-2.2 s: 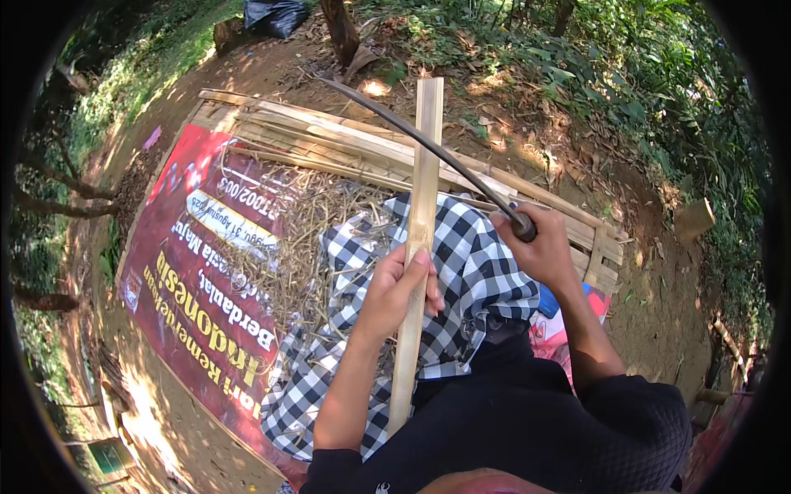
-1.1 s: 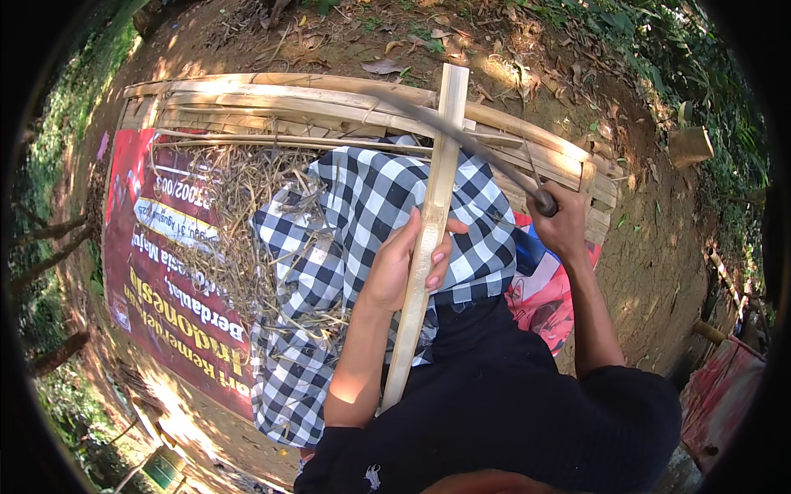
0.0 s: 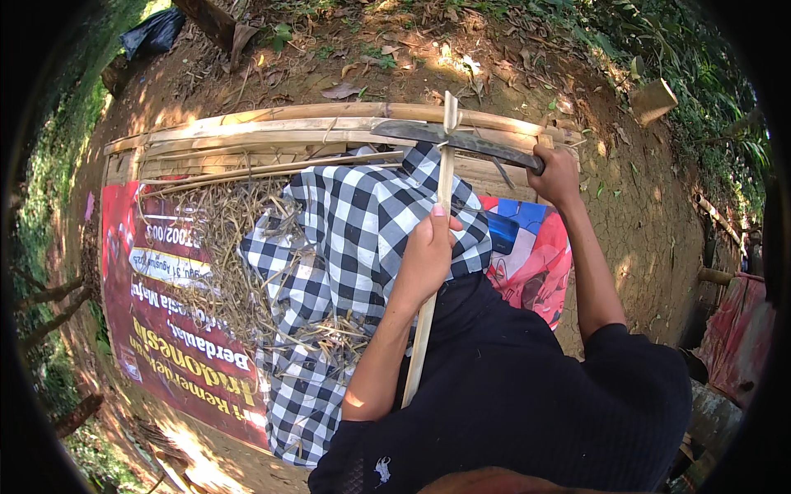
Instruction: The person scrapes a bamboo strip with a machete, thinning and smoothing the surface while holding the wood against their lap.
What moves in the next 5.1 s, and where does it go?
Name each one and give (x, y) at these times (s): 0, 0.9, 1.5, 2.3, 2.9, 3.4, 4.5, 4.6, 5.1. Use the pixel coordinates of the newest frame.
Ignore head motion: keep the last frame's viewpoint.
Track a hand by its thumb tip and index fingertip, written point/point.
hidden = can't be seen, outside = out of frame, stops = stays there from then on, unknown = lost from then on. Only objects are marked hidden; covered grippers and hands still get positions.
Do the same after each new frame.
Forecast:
machete: (467, 143) (486, 156) (547, 121) (439, 211) (509, 121) (504, 129) (457, 129) (464, 145) (409, 134)
flat bamboo strip: (436, 245) (446, 245) (453, 246) (457, 234) (443, 249) (425, 254) (361, 316) (362, 313) (333, 346)
left hand: (434, 207)/(455, 236) (446, 229)/(455, 260) (453, 240)/(466, 262) (458, 215)/(470, 242) (434, 209)/(458, 228) (413, 238)/(442, 258) (374, 299)/(373, 289) (373, 298)/(374, 291) (310, 320)/(335, 313)
right hand: (530, 169)/(537, 164) (548, 184)/(556, 178) (575, 174)/(577, 174) (519, 215)/(527, 207) (539, 184)/(550, 194) (525, 158)/(531, 161) (499, 191)/(512, 186) (508, 200)/(525, 200) (465, 202)/(486, 200)

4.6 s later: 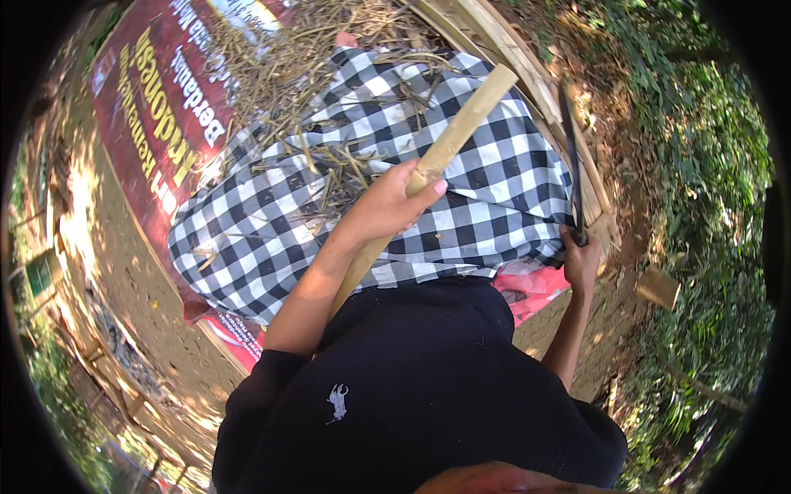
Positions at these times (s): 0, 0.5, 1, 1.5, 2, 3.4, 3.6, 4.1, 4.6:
machete: (575, 167) (584, 124) (367, 23) (313, 10) (309, 18) (309, 137) (278, 177) (296, 170) (340, 59)
flat bamboo strip: (414, 188) (361, 190) (245, 216) (246, 222) (247, 227) (261, 240) (246, 230) (258, 239) (273, 232)
left hand: (446, 186)/(440, 182) (374, 146)/(393, 164) (226, 177)/(255, 177) (231, 183)/(256, 185) (231, 186)/(256, 190) (241, 216)/(277, 225) (230, 209)/(259, 216) (245, 239)/(277, 230) (268, 237)/(287, 236)
right hand: (563, 228)/(569, 240) (569, 199)/(573, 213) (433, 86)/(463, 99) (356, 38)/(372, 32) (363, 39)/(368, 29) (362, 169)/(386, 165) (352, 186)/(359, 172) (369, 179)/(371, 167) (405, 80)/(409, 76)

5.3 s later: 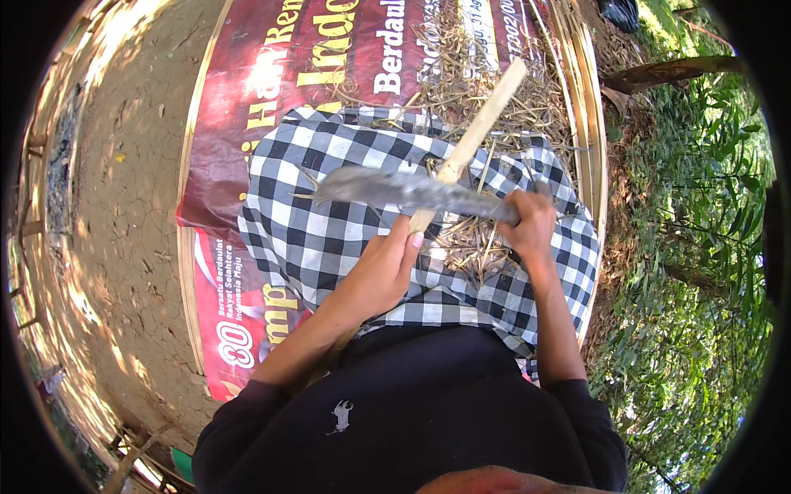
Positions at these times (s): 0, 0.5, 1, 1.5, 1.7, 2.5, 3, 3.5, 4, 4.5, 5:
machete: (430, 195) (471, 148) (281, 267) (338, 215) (403, 200) (470, 176) (480, 196) (533, 147) (517, 156) (546, 151) (524, 122)
flat bamboo strip: (423, 216) (374, 244) (304, 289) (357, 261) (407, 227) (467, 201) (465, 223) (441, 206) (447, 212) (388, 180) (371, 181)
left hand: (416, 237)/(413, 240) (378, 230)/(376, 238) (299, 313)/(306, 303) (338, 262)/(373, 270) (409, 221)/(430, 245) (461, 221)/(465, 241) (467, 235)/(463, 246) (440, 211)/(451, 241) (449, 224)/(453, 250) (395, 196)/(407, 215) (381, 204)/(393, 220)
right hand: (506, 210)/(512, 202) (481, 183)/(502, 198) (360, 243)/(364, 241) (432, 234)/(433, 222) (484, 230)/(498, 225) (536, 236)/(547, 227) (537, 220)/(546, 213) (564, 225)/(570, 230) (553, 215)/(559, 213) (564, 189)/(569, 199) (556, 170)/(556, 168)

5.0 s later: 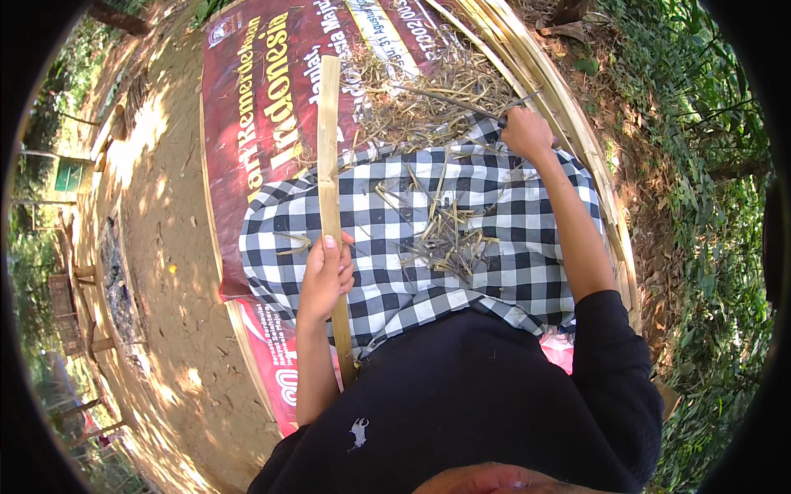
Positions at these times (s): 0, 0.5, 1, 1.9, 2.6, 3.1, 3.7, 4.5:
machete: (460, 104) (462, 98) (462, 110) (482, 112) (501, 127) (457, 231) (461, 300) (493, 140)
flat bamboo strip: (330, 220) (321, 205) (320, 201) (346, 194) (392, 209) (382, 250) (380, 271) (376, 255)
left hand: (329, 234)/(352, 243) (323, 215)/(347, 225) (318, 208)/(343, 218) (339, 203)/(365, 214) (379, 175)/(412, 189) (394, 299)/(390, 278) (384, 363)/(377, 361) (365, 307)/(371, 308)
right hand: (513, 130)/(514, 128) (514, 125)/(516, 122) (514, 127)/(515, 120) (522, 133)/(537, 132) (530, 199)/(549, 223) (507, 296)/(518, 286) (525, 325)/(532, 320) (525, 233)/(539, 242)

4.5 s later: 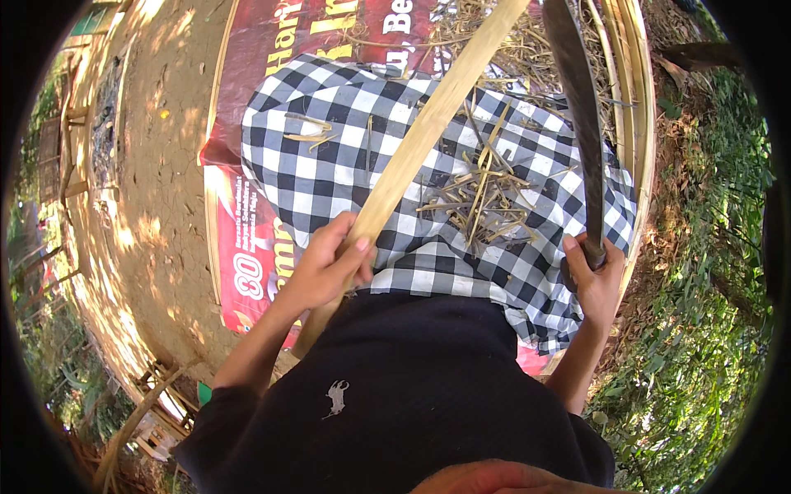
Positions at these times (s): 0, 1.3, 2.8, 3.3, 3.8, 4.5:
machete: (586, 130) (498, 132) (579, 124) (530, 140) (668, 165) (565, 127)
flat bamboo strip: (398, 175) (514, 114) (512, 163) (510, 143) (507, 161) (505, 162)
left hand: (367, 236)/(372, 237) (503, 133)/(507, 147) (436, 228)/(437, 237) (444, 215)/(452, 214) (396, 256)/(400, 257) (415, 251)/(408, 263)
right hand: (566, 239)/(572, 255) (578, 181)/(591, 166) (610, 189)/(619, 187) (585, 211)/(593, 205) (657, 198)/(655, 204) (604, 191)/(615, 188)

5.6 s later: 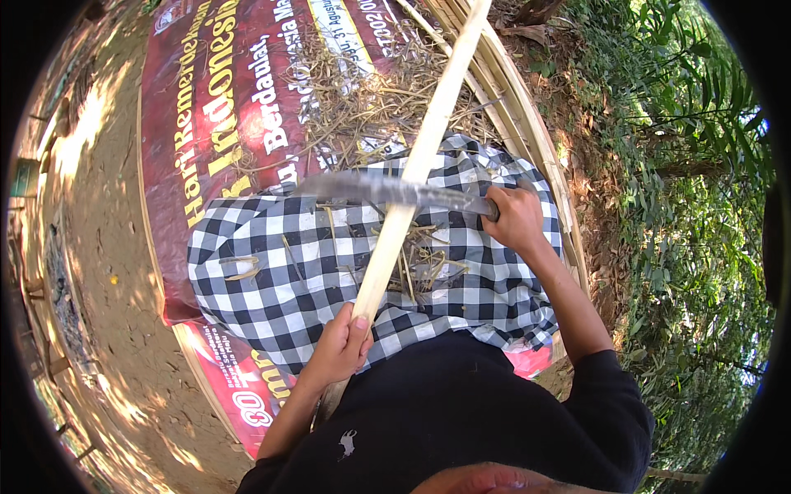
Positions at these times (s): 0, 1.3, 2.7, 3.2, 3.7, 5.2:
machete: (408, 194) (499, 92) (387, 230) (347, 262) (372, 206) (375, 152)
flat bamboo strip: (399, 216) (416, 217) (365, 216) (365, 204) (371, 196) (392, 210)
left hand: (366, 317)/(363, 330) (378, 313)/(375, 323) (350, 252)/(376, 267) (348, 254)/(363, 261) (344, 256)/(370, 269) (378, 297)/(371, 298)
right hand: (489, 213)/(494, 202) (534, 163)/(543, 163) (471, 247)/(472, 234) (443, 260)/(439, 244) (461, 220)/(465, 210) (451, 224)/(478, 227)

